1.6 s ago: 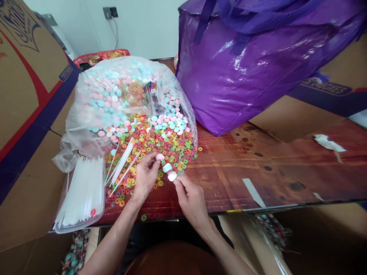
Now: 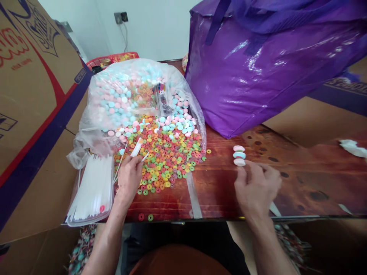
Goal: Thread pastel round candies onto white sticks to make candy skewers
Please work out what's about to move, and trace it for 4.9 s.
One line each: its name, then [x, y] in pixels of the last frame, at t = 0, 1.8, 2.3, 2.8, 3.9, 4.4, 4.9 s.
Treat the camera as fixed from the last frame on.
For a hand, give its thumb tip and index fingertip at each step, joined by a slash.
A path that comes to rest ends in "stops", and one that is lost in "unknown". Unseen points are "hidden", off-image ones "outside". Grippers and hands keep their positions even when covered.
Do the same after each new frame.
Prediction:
white stick: hidden [186, 159] [188, 159] [178, 169] [180, 171] [191, 173] [182, 173]
pale blue round candy: hidden hidden [174, 132] [165, 151] [180, 170] [189, 167] [180, 169]
left hand: [140, 161]/[143, 160] [173, 130]/[176, 130] [178, 133]/[176, 129] [170, 153]/[166, 147] [178, 172]/[183, 166] [176, 159]/[180, 159] [174, 159]/[171, 155]
right hand: [239, 165]/[238, 161] [192, 170]/[188, 174] [194, 168]/[189, 171] [183, 174]/[176, 170] [183, 175]/[173, 175] [194, 175]/[186, 174] [187, 177]/[178, 173]

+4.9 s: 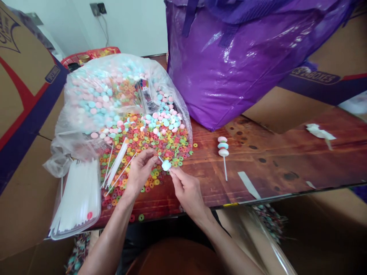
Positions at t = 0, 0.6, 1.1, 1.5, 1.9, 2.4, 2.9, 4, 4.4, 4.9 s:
white stick: [169, 170] [168, 170] [168, 170] [167, 173] [169, 174] [180, 168] [178, 168] [181, 164] stops
pale blue round candy: [166, 166] [165, 166] [165, 168] [164, 169] [167, 170] [178, 164] [176, 164] [179, 161] stops
orange-red candy ring: [156, 157] [155, 157] [159, 163] [161, 166] [163, 165] [176, 158] [174, 158] [175, 156] stops
left hand: [160, 157]/[157, 153] [157, 158]/[156, 155] [164, 168]/[159, 162] [159, 164]/[162, 162] [159, 168]/[157, 165] [125, 163]/[122, 163] [74, 157]/[76, 152] [160, 127]/[162, 127] [167, 124]/[168, 115] [169, 126]/[169, 123]
right hand: [173, 174]/[165, 170] [172, 174]/[164, 172] [170, 172]/[163, 176] [167, 173]/[168, 184] [169, 172]/[169, 182] [179, 168]/[177, 172] [179, 169]/[177, 175] [184, 168]/[178, 169] stops

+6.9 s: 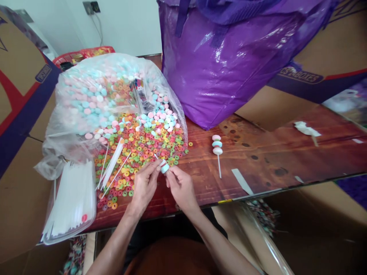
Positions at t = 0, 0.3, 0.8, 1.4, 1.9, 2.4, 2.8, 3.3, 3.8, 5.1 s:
white stick: [167, 173] [184, 169] [179, 172] [175, 172] [171, 175] [171, 176] [170, 174] [160, 178] [156, 179] [148, 179]
pale blue round candy: [165, 169] [181, 165] [177, 168] [172, 168] [168, 172] [168, 173] [166, 170] [157, 174] [153, 175] [145, 175]
orange-red candy ring: [163, 166] [180, 161] [175, 164] [170, 164] [163, 169] [163, 170] [162, 169] [153, 169] [150, 171] [142, 170]
whitish round candy: [162, 163] [177, 158] [172, 160] [166, 160] [159, 166] [159, 168] [157, 168] [150, 165] [148, 167] [140, 167]
orange candy ring: hidden hidden hidden [159, 152] [153, 162] [154, 165] [152, 166] hidden hidden hidden
left hand: [160, 167]/[164, 160] [163, 158]/[167, 156] [161, 154]/[163, 155] [161, 153]/[158, 148] [153, 161]/[152, 157] [156, 164]/[155, 164] [154, 166]/[153, 165] [144, 153]/[149, 157] [145, 155]/[148, 161] [135, 160]/[143, 162]
right hand: [168, 171]/[169, 183] [184, 169]/[184, 180] [180, 172]/[179, 180] [178, 173]/[174, 180] [175, 177]/[169, 182] [176, 178]/[171, 187] [174, 176]/[169, 182] [160, 180]/[160, 187] [156, 180]/[154, 188] [150, 181]/[146, 188]

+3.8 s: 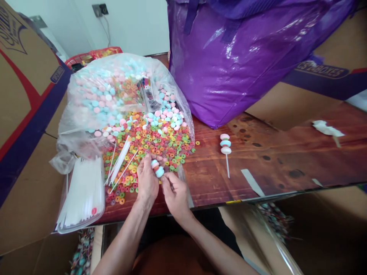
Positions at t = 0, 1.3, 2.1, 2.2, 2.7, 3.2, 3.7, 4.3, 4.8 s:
white stick: [162, 176] [155, 176] [155, 178] [156, 177] [153, 177] [154, 177] [155, 177] [159, 174] [158, 172]
pale blue round candy: [160, 173] [152, 172] [152, 174] [153, 173] [150, 173] [151, 173] [153, 173] [156, 170] [155, 169]
orange-red candy ring: [157, 168] [149, 168] [149, 170] [150, 169] [146, 169] [147, 170] [151, 169] [154, 168] [152, 166]
whitish round candy: [155, 164] [147, 164] [147, 166] [147, 165] [143, 166] [144, 166] [149, 165] stops
orange candy ring: hidden hidden hidden hidden hidden hidden hidden [148, 162] [163, 156]
left hand: [152, 152]/[155, 159] [142, 158]/[150, 159] [143, 160]/[147, 158] [143, 159]/[147, 158] [140, 161]/[140, 157] [138, 158]/[142, 159] [145, 160]/[150, 160] [142, 161]/[153, 156] [144, 158]/[149, 159]
right hand: [163, 177]/[161, 185] [157, 178]/[153, 185] [158, 180]/[154, 187] [158, 180]/[153, 187] [156, 179]/[150, 183] [156, 179]/[151, 184] [158, 179]/[154, 185] [161, 174]/[155, 179] [160, 174]/[154, 179]

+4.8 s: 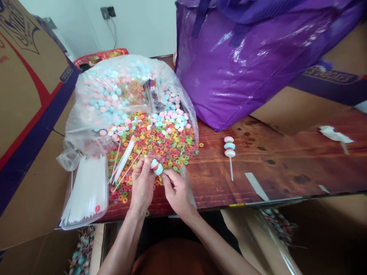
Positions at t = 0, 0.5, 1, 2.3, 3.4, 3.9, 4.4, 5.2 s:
white stick: [162, 173] [181, 166] [196, 163] [188, 164] [178, 170] [180, 171] [178, 169] [223, 153]
pale blue round candy: [159, 170] [179, 163] [194, 158] [185, 160] [176, 167] [178, 167] [176, 165] [221, 147]
orange-red candy ring: [156, 167] [177, 159] [193, 154] [183, 157] [173, 163] [176, 164] [174, 162] [220, 144]
whitish round candy: [154, 163] [176, 156] [191, 152] [181, 153] [171, 160] [174, 161] [171, 159] [220, 141]
orange candy ring: [165, 157] [177, 152] [188, 148] [178, 149] [169, 157] [172, 158] [169, 156] [219, 138]
pink round candy: hidden hidden hidden [165, 139] [164, 152] [170, 156] [166, 153] [218, 135]
left hand: [148, 158]/[153, 159] [179, 149]/[181, 149] [183, 128]/[184, 129] [175, 139]/[172, 134] [166, 151]/[166, 147] [171, 157]/[175, 153] [167, 154]/[167, 149] [118, 158]/[121, 163]
right hand: [163, 175]/[157, 179] [184, 167]/[179, 172] [199, 163]/[194, 169] [191, 166]/[186, 171] [180, 172]/[178, 178] [182, 172]/[179, 177] [182, 171]/[177, 177] [187, 162]/[181, 159]

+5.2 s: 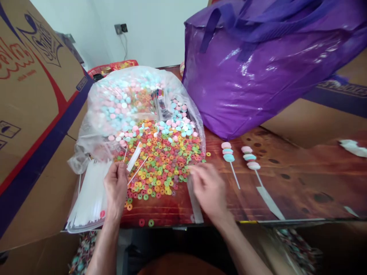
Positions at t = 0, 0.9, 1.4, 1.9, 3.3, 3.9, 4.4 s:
white stick: [136, 173] [160, 197] [158, 188] [157, 188] [197, 173] [186, 174] [182, 175]
left hand: [126, 163]/[128, 168] [151, 155]/[155, 153] [185, 133]/[188, 126] [181, 135]/[185, 134] [179, 145]/[181, 140] [176, 156]/[172, 153] [170, 159]/[169, 153]
right hand: [194, 172]/[188, 168] [159, 182]/[157, 181] [156, 191]/[153, 187] [152, 191]/[151, 194] [196, 173]/[189, 172] [186, 175]/[178, 171] [182, 175]/[173, 174]

